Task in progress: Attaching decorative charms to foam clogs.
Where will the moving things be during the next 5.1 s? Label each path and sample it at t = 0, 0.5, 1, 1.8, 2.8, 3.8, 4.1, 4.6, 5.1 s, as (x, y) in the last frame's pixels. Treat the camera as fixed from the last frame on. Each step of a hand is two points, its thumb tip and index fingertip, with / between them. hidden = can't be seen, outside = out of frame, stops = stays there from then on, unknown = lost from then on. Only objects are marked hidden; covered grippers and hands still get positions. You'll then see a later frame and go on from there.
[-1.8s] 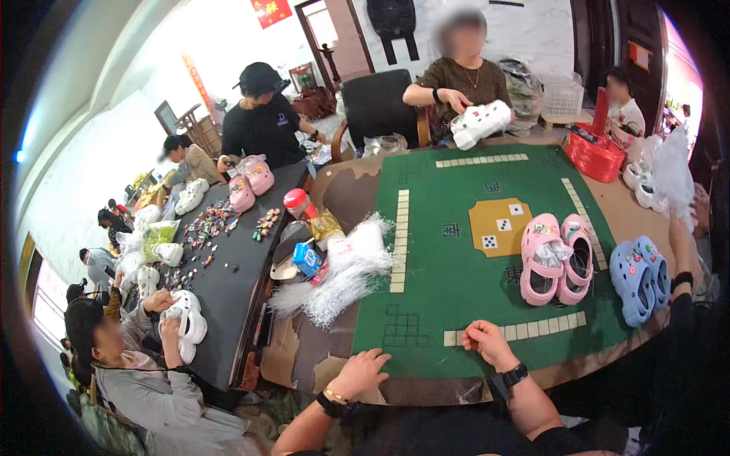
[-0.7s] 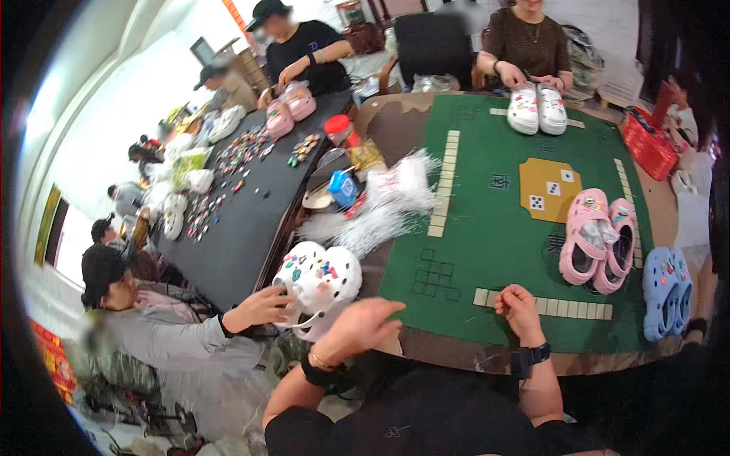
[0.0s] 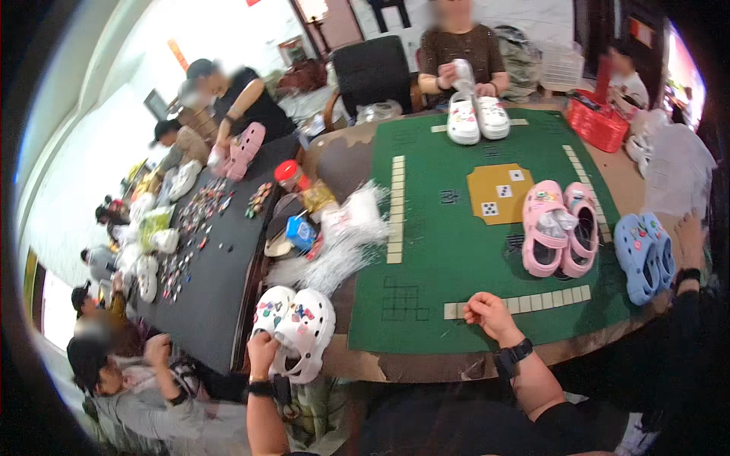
pair of white clogs with colorful charms: (293, 328) (405, 299) (424, 294) stops
thin clear plastic loop fastener: (463, 311) (475, 312) (477, 340) (450, 335) (449, 334) (461, 323) (459, 319) (454, 322) (454, 325)
left hand: (278, 341)/(271, 346) (394, 301)/(380, 307) (443, 348)/(437, 334) (441, 335)/(443, 329) (442, 335)/(440, 332) (449, 327)/(448, 323) (451, 324)/(453, 317) (447, 326)/(450, 316) (449, 327)/(450, 323)
right hand: (472, 301)/(471, 303) (478, 301)/(477, 304) (478, 337)/(477, 324) (451, 340)/(459, 311) (449, 340)/(456, 310) (470, 328)/(470, 326) (461, 321)/(460, 317) (457, 328)/(456, 324) (456, 331)/(456, 326)

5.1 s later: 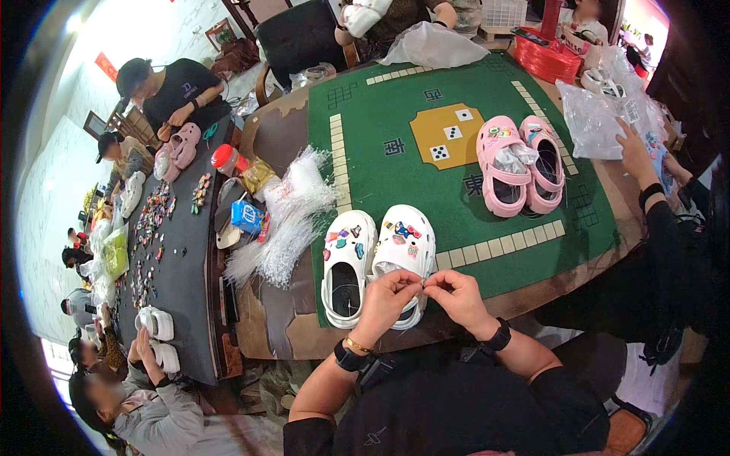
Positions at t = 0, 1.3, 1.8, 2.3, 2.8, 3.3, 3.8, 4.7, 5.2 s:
pair of white clogs with colorful charms: (379, 262) (379, 262) (379, 262) (379, 262) (387, 256) (372, 248) (380, 266) (430, 139) (430, 142)
thin clear plastic loop fastener: (423, 283) (420, 285) (399, 278) (396, 274) hidden hidden hidden hidden hidden
left hand: (418, 286)/(418, 282) (413, 296)/(414, 290) (397, 283)/(394, 279) (392, 289)/(390, 282) (373, 279)/(376, 270) (327, 270)/(322, 258) (341, 303)/(339, 286) (316, 258)/(311, 250) (305, 246)/(306, 248)
right hand: (427, 289)/(425, 284) (423, 292)/(421, 276) (401, 283)/(398, 276) (398, 289)/(398, 281) (394, 280)/(391, 271) (358, 290)/(348, 273) (383, 311)/(378, 303) (457, 173)/(443, 156) (455, 253)/(444, 236)

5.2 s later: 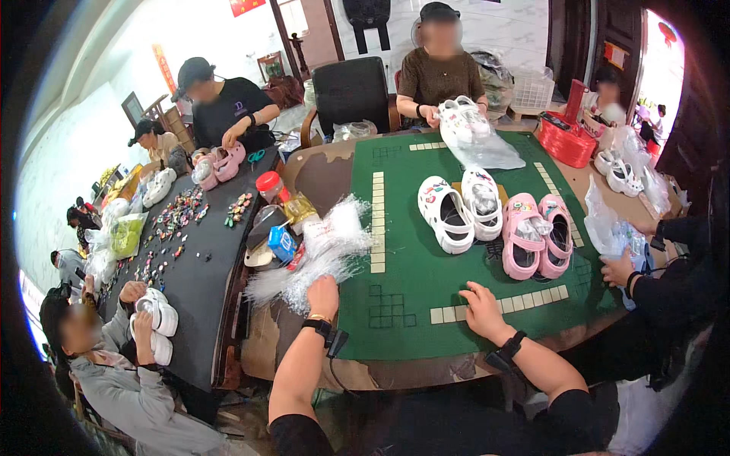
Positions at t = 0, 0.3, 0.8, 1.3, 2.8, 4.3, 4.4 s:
thin clear plastic loop fastener: hidden hidden (325, 270) (419, 312) (482, 296) stops
left hand: (329, 284)/(329, 287) (331, 282)/(328, 286) (330, 270)/(328, 271) (419, 315)/(416, 314) (377, 343)/(377, 329) (459, 383)/(486, 361) (471, 403)/(502, 384)
right hand: (470, 309)/(463, 293) (468, 310)/(462, 298) (468, 309)/(462, 298) (423, 315)/(419, 310) (487, 288)/(484, 291) stops

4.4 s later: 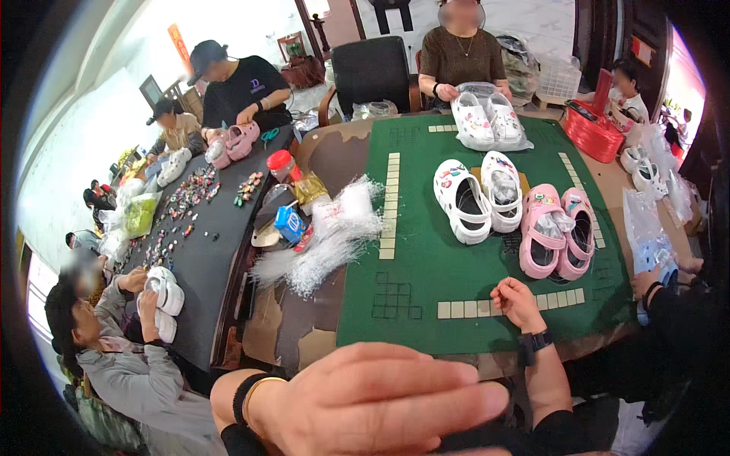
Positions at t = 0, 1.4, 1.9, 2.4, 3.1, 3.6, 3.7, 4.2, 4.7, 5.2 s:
pair of white clogs with colorful charms: (479, 197) (479, 197) (479, 197) (479, 197) (479, 197) (479, 195) (478, 197) (448, 275) (450, 272) (446, 292)
thin clear plastic loop fastener: (495, 294) (490, 294) (489, 293) (489, 294) (496, 221) (487, 208) (485, 211) (465, 289) (481, 289) (465, 332)
right hand: (503, 284)/(501, 288) (497, 286)/(494, 289) (496, 286)/(492, 290) (495, 287)/(492, 289) (495, 227)/(498, 222) (493, 217)/(486, 207) (488, 218)/(484, 212) (471, 298)/(467, 286) (483, 301)/(486, 283) (467, 336)/(473, 330)

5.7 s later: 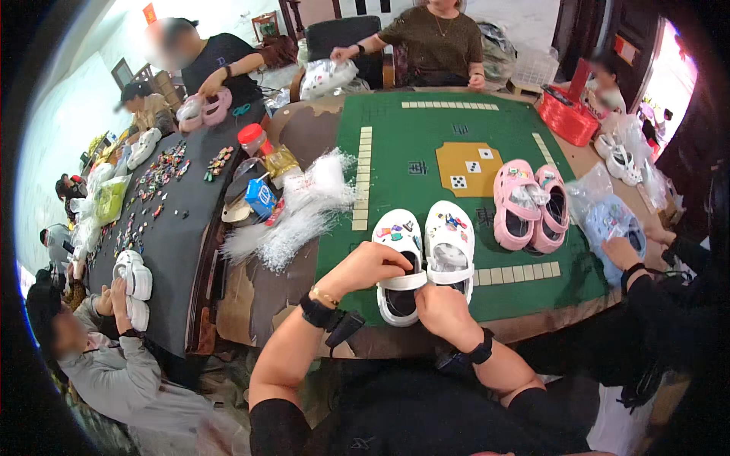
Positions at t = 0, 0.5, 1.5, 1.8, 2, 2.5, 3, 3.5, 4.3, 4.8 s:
thin clear plastic loop fastener: (415, 282) (419, 276) (449, 270) (452, 269) (452, 272) (443, 260) (441, 260) stops
left hand: (400, 273)/(407, 268) (411, 264)/(409, 263) (442, 273)/(442, 272) (442, 272)/(442, 270) (442, 273)/(442, 271) (438, 265)/(435, 264) (435, 265)/(434, 262) (432, 267)/(430, 253) stops
right hand: (418, 293)/(424, 301) (426, 292)/(431, 295) (451, 277)/(455, 281) (451, 274)/(456, 279) (453, 278)/(457, 280) (450, 263)/(449, 254) (447, 262)/(447, 259) (445, 264)/(444, 264) (441, 269)/(442, 266) (444, 272)/(447, 268)

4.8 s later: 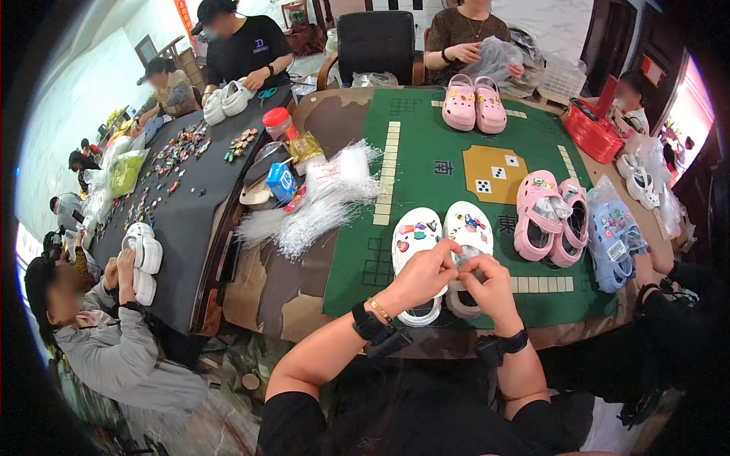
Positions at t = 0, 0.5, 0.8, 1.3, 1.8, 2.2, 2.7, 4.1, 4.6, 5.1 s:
pair of white clogs with colorful charms: (443, 260) (443, 260) (442, 259) (444, 262) (491, 148) (494, 165) stops
pair of white clogs with strawberry and lips charms: (141, 261) (141, 261) (141, 261) (260, 279) (259, 282) (261, 280) (352, 269) (439, 265) stops
left hand: (455, 272)/(456, 255) (455, 277)/(451, 275) (447, 287)/(446, 271) (253, 305)/(243, 297) (248, 311)/(231, 308) (246, 310)/(235, 309) (325, 307)/(314, 297) (434, 281)/(434, 259) (334, 244)/(331, 241) (328, 246)/(322, 248)
right hand: (463, 275)/(465, 271) (464, 278)/(467, 276) (459, 283)/(463, 266) (453, 297)/(450, 287) (522, 152)/(522, 145) (491, 189)/(484, 176) (448, 282)/(450, 247) (465, 279)/(464, 258) (506, 290)/(505, 268) (507, 291)/(504, 279)

